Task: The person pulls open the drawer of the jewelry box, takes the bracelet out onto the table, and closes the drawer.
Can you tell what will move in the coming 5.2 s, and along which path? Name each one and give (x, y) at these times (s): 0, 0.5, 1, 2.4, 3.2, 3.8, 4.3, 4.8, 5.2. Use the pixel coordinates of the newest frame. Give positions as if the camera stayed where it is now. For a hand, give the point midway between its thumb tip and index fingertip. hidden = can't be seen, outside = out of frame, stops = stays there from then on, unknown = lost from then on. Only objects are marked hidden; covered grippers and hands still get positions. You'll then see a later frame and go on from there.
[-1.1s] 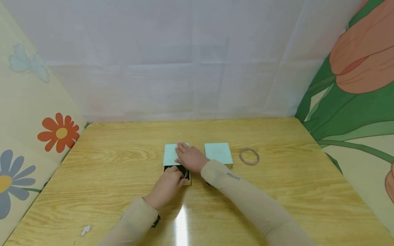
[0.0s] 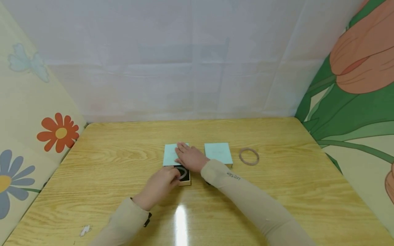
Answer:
pale pink bangle bracelet: (176, 174) (172, 175) (168, 171) (160, 164) (155, 164) (151, 164) (149, 164) stops
left hand: (181, 183) (173, 175) (163, 168) (151, 165) (146, 165) (141, 167) (142, 167) stops

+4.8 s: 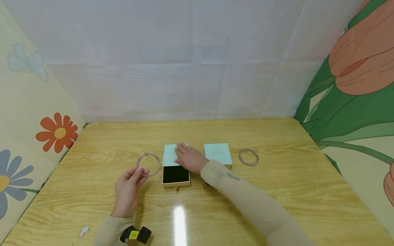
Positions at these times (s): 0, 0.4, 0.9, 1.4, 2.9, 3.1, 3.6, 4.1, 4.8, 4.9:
pale pink bangle bracelet: (148, 165) (148, 167) (150, 169) (149, 171) stops
left hand: (141, 168) (142, 171) (143, 172) (142, 173) (142, 177) (141, 178) (139, 181) (139, 183) stops

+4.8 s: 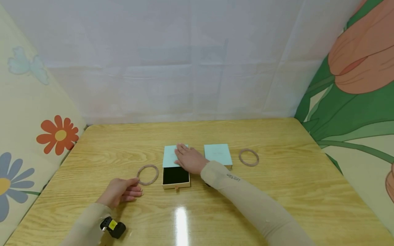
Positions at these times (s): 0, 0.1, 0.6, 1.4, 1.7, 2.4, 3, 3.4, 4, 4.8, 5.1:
left hand: (139, 185) (139, 186) (146, 188) (160, 191) (165, 193) (173, 194) (180, 191) stops

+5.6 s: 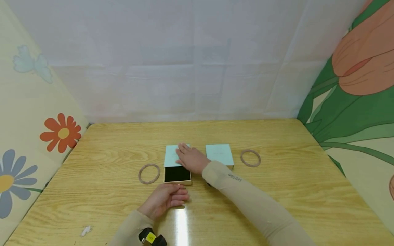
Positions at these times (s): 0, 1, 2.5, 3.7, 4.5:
left hand: (184, 188) (183, 186) (183, 183) (182, 182) (182, 180)

